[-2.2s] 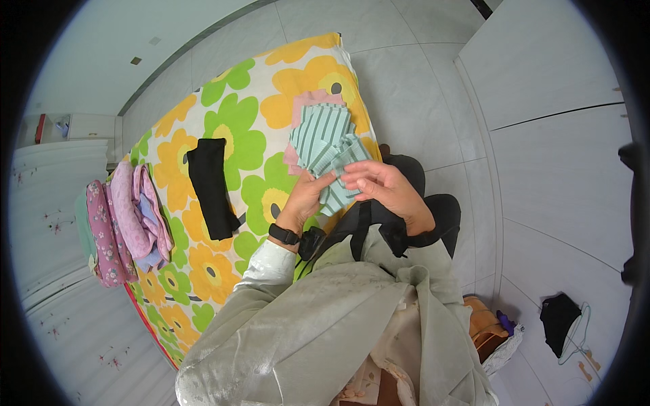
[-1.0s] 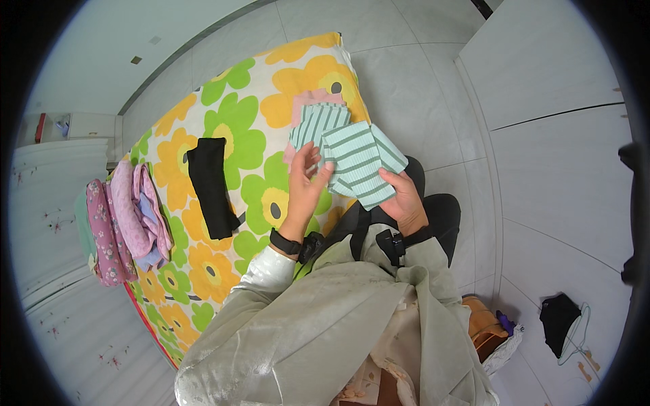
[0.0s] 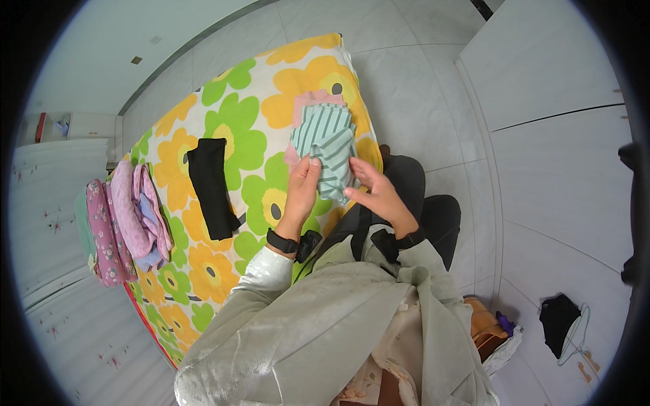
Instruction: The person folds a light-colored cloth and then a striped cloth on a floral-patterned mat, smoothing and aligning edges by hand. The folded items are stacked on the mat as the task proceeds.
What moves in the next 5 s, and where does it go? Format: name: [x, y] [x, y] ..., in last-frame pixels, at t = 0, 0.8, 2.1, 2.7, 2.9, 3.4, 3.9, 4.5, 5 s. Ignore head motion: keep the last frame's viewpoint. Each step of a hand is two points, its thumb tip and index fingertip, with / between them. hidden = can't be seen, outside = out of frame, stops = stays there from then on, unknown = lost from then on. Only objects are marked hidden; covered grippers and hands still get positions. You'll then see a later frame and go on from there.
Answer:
left hand: [316, 160]/[324, 152] [311, 162]/[315, 154] [310, 163]/[307, 162] [310, 170]/[321, 164] [306, 169]/[314, 149] [320, 175]/[329, 151] [316, 173]/[334, 153] [331, 166]/[325, 160] [332, 170]/[324, 173]
right hand: [347, 190]/[351, 159] [375, 170]/[371, 154] [384, 167]/[377, 164] [383, 167]/[378, 153] [375, 172]/[370, 158] [366, 171]/[368, 154] [365, 180]/[373, 171] [350, 186]/[353, 178] [370, 167]/[370, 165]

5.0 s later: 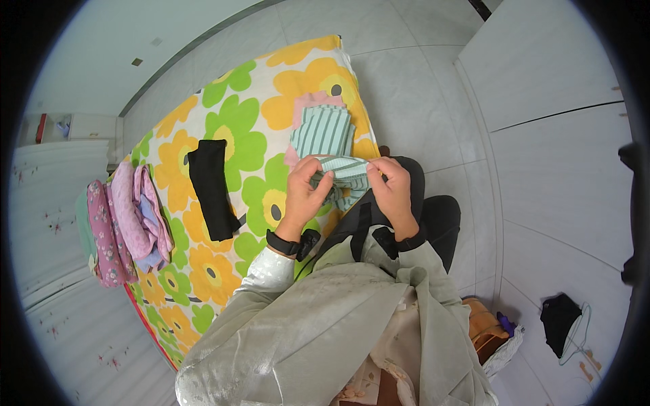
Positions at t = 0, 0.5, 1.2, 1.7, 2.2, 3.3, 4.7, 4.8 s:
mint green striped cloth: [344, 175] [349, 177] [363, 163] [355, 171] [356, 175] [351, 175] [353, 193] [353, 194]
left hand: [331, 170]/[324, 173] [338, 178]/[334, 168] [336, 178]/[331, 177] [321, 169]/[326, 170] [332, 186]/[334, 182] [322, 165]/[327, 167] [349, 194]/[349, 189] [348, 193]/[348, 188]
right hand: [369, 167]/[369, 165] [356, 178]/[351, 165] [386, 160]/[380, 149] [397, 158]/[383, 152] [402, 156]/[387, 152] [378, 192]/[372, 185] [357, 200]/[357, 182] [362, 195]/[366, 183]

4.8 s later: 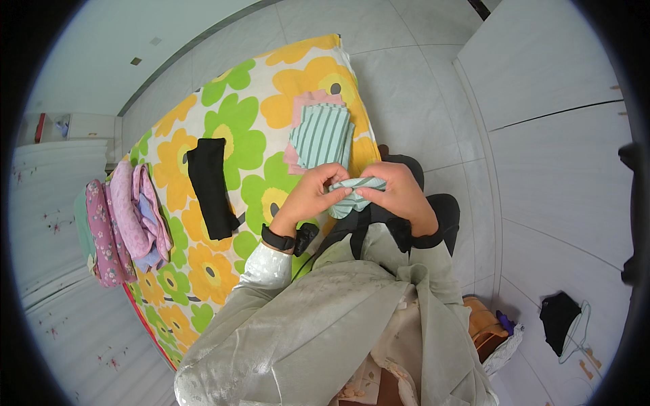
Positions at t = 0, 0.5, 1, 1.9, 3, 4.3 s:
mint green striped cloth: [352, 192] [355, 183] [358, 178] [385, 169] [363, 167] [371, 152]
left hand: [348, 191]/[348, 186] [335, 183]/[328, 185] [335, 188]/[328, 176] [354, 199]/[359, 185] [359, 164]/[359, 165] [356, 171]/[363, 146]
right hand: [362, 193]/[366, 181] [384, 171]/[389, 170] [394, 159]/[395, 159] [412, 147]/[413, 155] [369, 176]/[368, 154] [366, 193]/[357, 151]

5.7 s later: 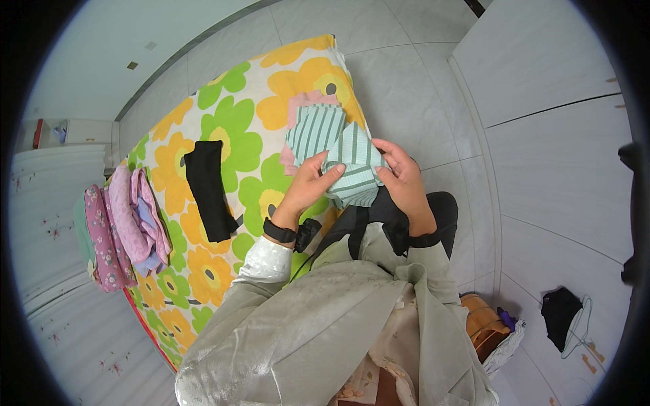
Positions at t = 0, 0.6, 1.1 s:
left hand: [345, 167]/[347, 159] [344, 175]/[337, 165] [343, 179]/[346, 144]
right hand: [378, 167]/[374, 143] [389, 159]/[379, 140] [370, 166]/[366, 151]

